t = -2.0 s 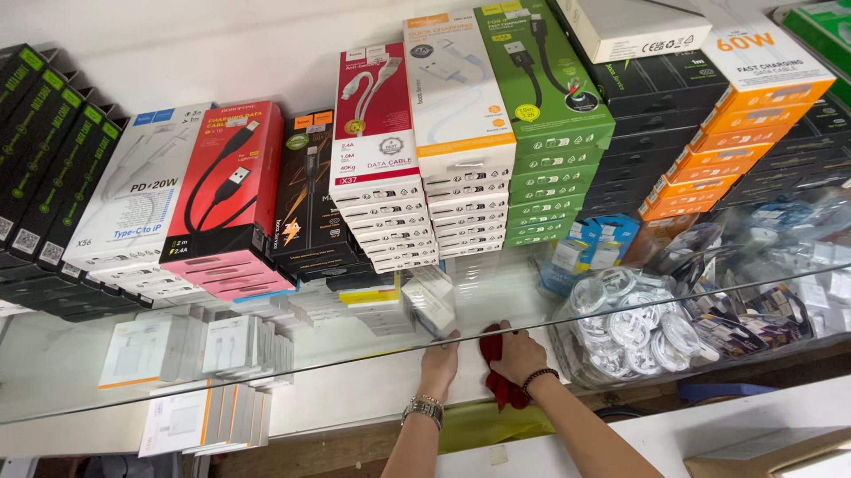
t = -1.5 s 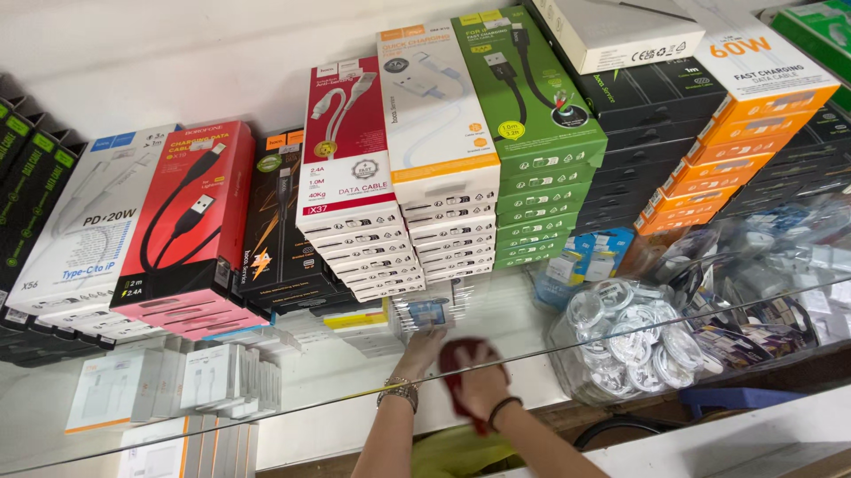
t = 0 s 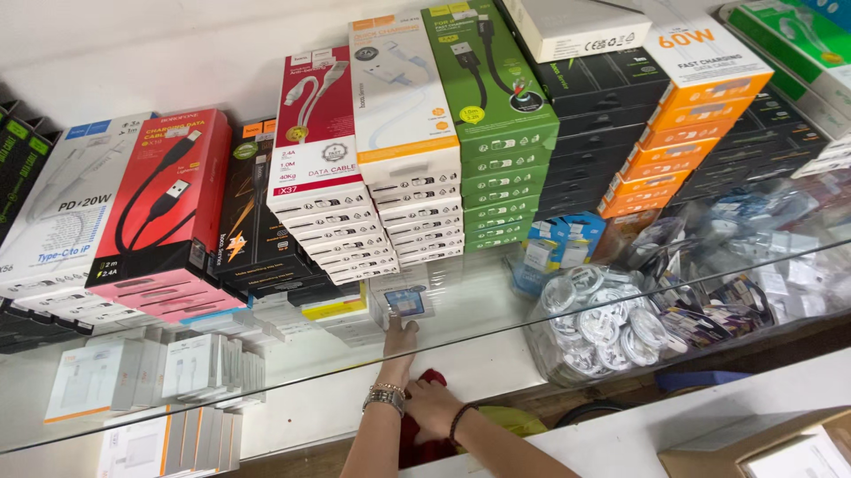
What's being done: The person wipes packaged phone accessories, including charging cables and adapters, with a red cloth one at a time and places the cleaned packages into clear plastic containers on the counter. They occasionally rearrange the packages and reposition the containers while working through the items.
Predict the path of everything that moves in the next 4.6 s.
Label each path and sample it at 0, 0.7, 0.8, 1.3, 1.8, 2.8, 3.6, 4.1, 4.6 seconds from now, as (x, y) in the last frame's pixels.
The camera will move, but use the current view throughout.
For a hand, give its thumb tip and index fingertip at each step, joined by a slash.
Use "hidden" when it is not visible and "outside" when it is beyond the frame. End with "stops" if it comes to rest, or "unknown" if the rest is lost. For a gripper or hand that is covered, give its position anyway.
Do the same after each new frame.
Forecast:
red cloth: (423, 418) (493, 401) (518, 397) outside outside stops
small open cardboard box of white packages: (771, 451) (771, 451) (771, 451) (733, 454) (708, 434) (489, 346) (479, 313) (482, 291) (481, 276)
left hand: (414, 324)/(399, 307) (443, 353)/(448, 341) (450, 347)/(465, 340) (685, 440)/(625, 390) (661, 456)/(601, 389) (441, 336)/(433, 309) (446, 346)/(444, 345) (479, 333)/(475, 328) (532, 344)/(526, 342)
right hand: (418, 434)/(403, 394) (482, 383)/(494, 351) (508, 375)/(516, 345) outside (763, 417)/(743, 393) (529, 370)/(534, 360) (499, 336)/(490, 337) (498, 315)/(492, 314) (619, 314)/(618, 307)

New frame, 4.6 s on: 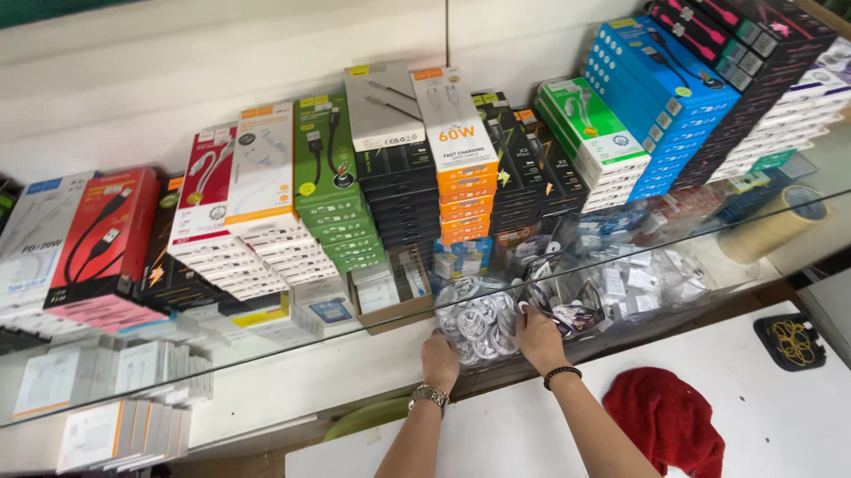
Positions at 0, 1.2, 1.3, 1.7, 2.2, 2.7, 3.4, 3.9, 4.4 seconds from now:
clear container of coiled white cables: (479, 323) (342, 370) stops
clear faceted plastic container: (561, 295) (561, 295) (557, 304) (537, 301) (527, 303) (464, 432) outside outside outside
purple charger blister pack: hidden hidden hidden hidden hidden hidden hidden (576, 362) (545, 374)
left hand: (452, 342)/(448, 341) (418, 333)/(394, 307) (462, 323)/(446, 301) (501, 316)/(477, 299) (483, 334)/(461, 305) (410, 442)/(389, 402) (416, 432)/(388, 400) (554, 399)/(491, 332) (528, 383)/(485, 380)
right hand: (520, 314)/(523, 308) (477, 308)/(476, 303) (521, 294)/(522, 288) (566, 296)/(568, 285) (553, 287)/(557, 271) (485, 407)/(493, 344) (464, 422)/(465, 410) (552, 325)/(546, 304) (551, 368)/(541, 354)

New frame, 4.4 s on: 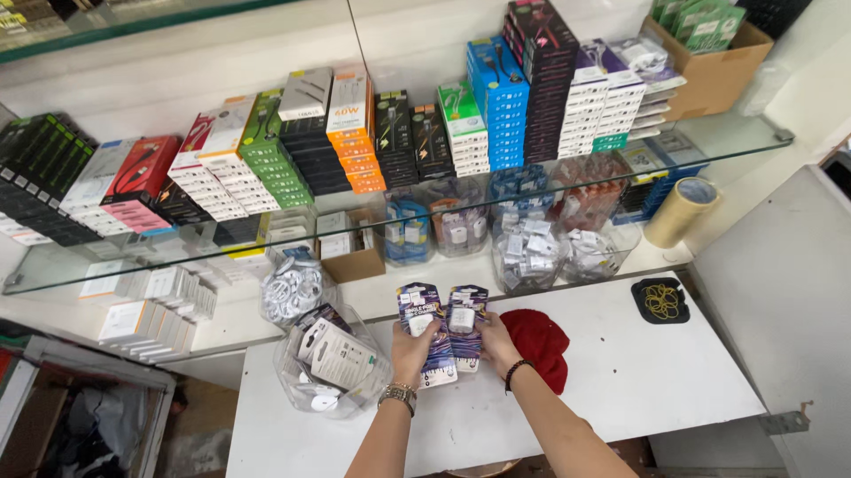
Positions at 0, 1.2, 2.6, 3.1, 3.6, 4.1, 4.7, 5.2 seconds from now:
clear faceted plastic container: (328, 364) (349, 357) (331, 361) (331, 361) (331, 361) (349, 356) (327, 363) (327, 363)
purple charger blister pack: (424, 332) (467, 351) hidden hidden hidden hidden hidden hidden
purple charger blister pack: (464, 325) (496, 344) (496, 344) (488, 352) (491, 353) (498, 366) stops
light purple charger blister pack: hidden hidden (446, 338) (429, 367) (421, 370) stops
bunch of purple charger blister packs: hidden hidden (335, 364) (335, 364) (335, 364) (337, 366) (452, 330) (465, 350)
left hand: (439, 323)/(413, 324) (344, 330)/(325, 320) (461, 351)/(438, 322) (437, 377)/(412, 353) (417, 330)/(416, 318) (316, 336)/(305, 319) (411, 251)/(426, 251) (431, 307)/(447, 316)
right hand: (472, 322)/(470, 314) (361, 348)/(360, 341) (462, 330)/(456, 332) (488, 344)/(494, 320) (503, 333)/(512, 304) (357, 346)/(356, 337) (454, 274)/(449, 274) (474, 304)/(469, 309)

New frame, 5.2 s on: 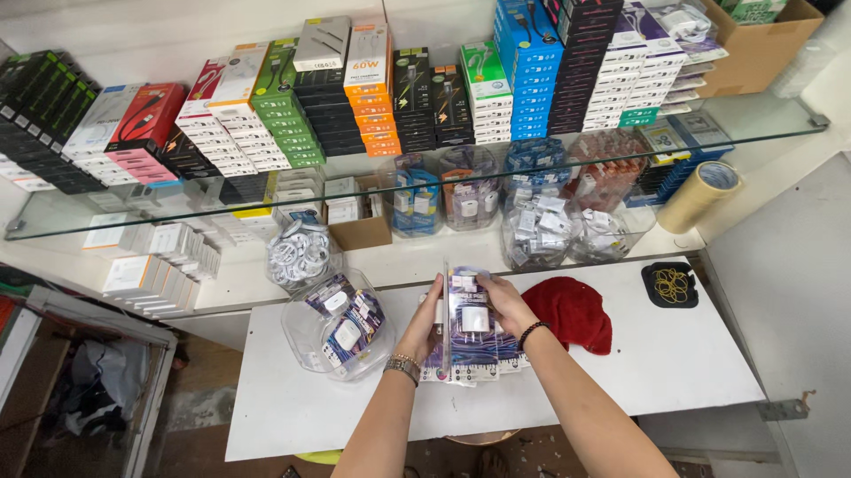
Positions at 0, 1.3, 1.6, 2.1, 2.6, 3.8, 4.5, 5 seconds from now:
red cloth: (570, 312) (570, 312) (570, 312) (570, 312) (570, 312) (561, 317) (331, 285) (276, 288)
clear faceted plastic container: (338, 327) (338, 327) (338, 327) (338, 327) (338, 327) (338, 327) (357, 331) (323, 318)
bunch of purple charger blister packs: (471, 323) (487, 327) stops
purple charger blister pack: hidden (343, 304) (325, 288) (419, 302) (433, 342) (419, 320) stops
purple charger blister pack: (348, 335) (348, 335) (346, 315) (463, 299) (459, 329) (451, 327) stops
left hand: (438, 279)/(452, 289) (329, 301)/(320, 289) (308, 270)/(305, 271) (415, 250)/(402, 242) (428, 301)/(413, 294) (437, 292)/(414, 274) (327, 313)/(319, 301) (253, 299)/(307, 315)
right hand: (480, 278)/(474, 284) (377, 309)/(377, 297) (362, 290)/(364, 282) (469, 245)/(472, 239) (460, 302)/(452, 280) (565, 334)/(574, 305) (375, 304)/(355, 290) (357, 306)/(334, 293)

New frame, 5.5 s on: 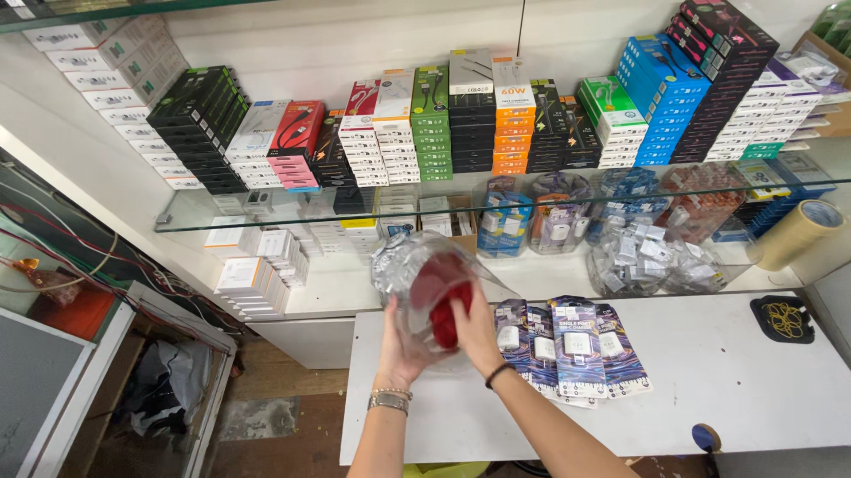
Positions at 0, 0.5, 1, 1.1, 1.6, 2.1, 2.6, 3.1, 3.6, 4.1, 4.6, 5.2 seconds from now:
red cloth: (441, 292) (438, 294) (440, 328) (427, 255) (415, 331) (513, 344) (509, 357) (598, 296) (587, 317) (548, 270) (575, 284) (542, 278)
clear faceted plastic container: (445, 300) (440, 302) (419, 279) (440, 294) (423, 293) (433, 322) (434, 325) stops
purple charger blister pack: (509, 340) (509, 340) (509, 340) (509, 340) (509, 340) (508, 339) (506, 337) (504, 336) (501, 331) (552, 341) (554, 298) (549, 343)
left hand: (394, 300)/(415, 302) (401, 296)/(414, 291) (387, 292)/(403, 282) (389, 295)/(407, 285) (383, 300)/(417, 294) (375, 316)/(414, 329) (385, 343)/(443, 370) (504, 342)/(495, 347) (509, 341)/(479, 317) (504, 308)/(515, 299) (520, 279)/(510, 260) (544, 307)/(533, 278)
right hand: (455, 299)/(462, 276) (441, 307)/(437, 281) (436, 298)/(438, 277) (431, 286)/(444, 257) (421, 327)/(418, 301) (515, 295)/(508, 296) (509, 294)/(497, 305) (627, 252)/(602, 253) (611, 284)/(580, 288) (529, 294)/(527, 280) (541, 292)/(542, 272) (518, 286)/(532, 266)

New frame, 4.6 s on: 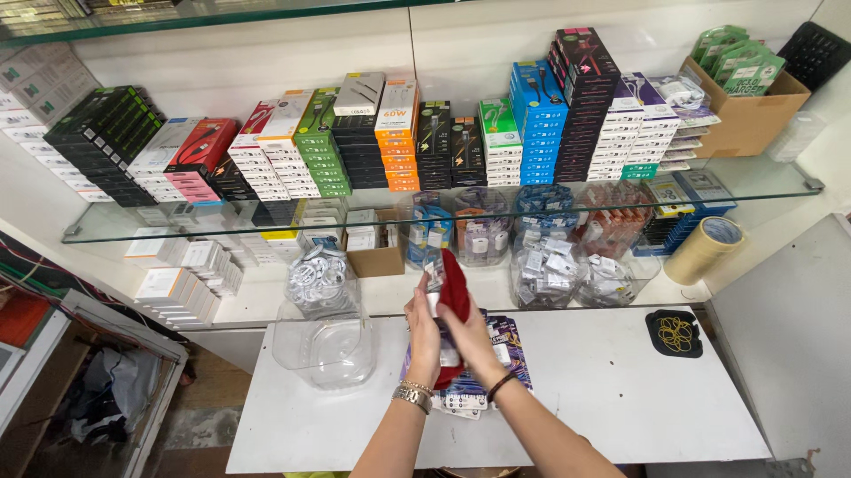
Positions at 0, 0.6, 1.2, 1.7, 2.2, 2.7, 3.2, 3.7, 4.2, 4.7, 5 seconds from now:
red cloth: (453, 299) (422, 293) (465, 278) (408, 299) (417, 275) (457, 287) (471, 301) (559, 363) stops
purple charger blister pack: (440, 312) (441, 356) (433, 307) (400, 269) (448, 343) (431, 290) (438, 279) (409, 292) (328, 301) (330, 331) (340, 342)
left hand: (423, 292)/(421, 274) (450, 320)/(444, 291) (436, 304)/(439, 294) (388, 281)/(411, 272) (405, 280)/(441, 272) (406, 267)/(428, 265) (445, 276)/(427, 259) (390, 264)/(389, 260) (304, 284)/(302, 273) (308, 301)/(304, 291) (404, 303)/(406, 300)
right hand: (443, 306)/(451, 285) (426, 299)/(437, 280) (467, 270)/(475, 254) (415, 329)/(421, 305) (425, 278)/(436, 258) (457, 286)/(452, 281) (467, 297)/(461, 293) (526, 341)/(544, 331) (334, 279)/(333, 270) (335, 300)/(332, 285) (425, 264)/(430, 253)

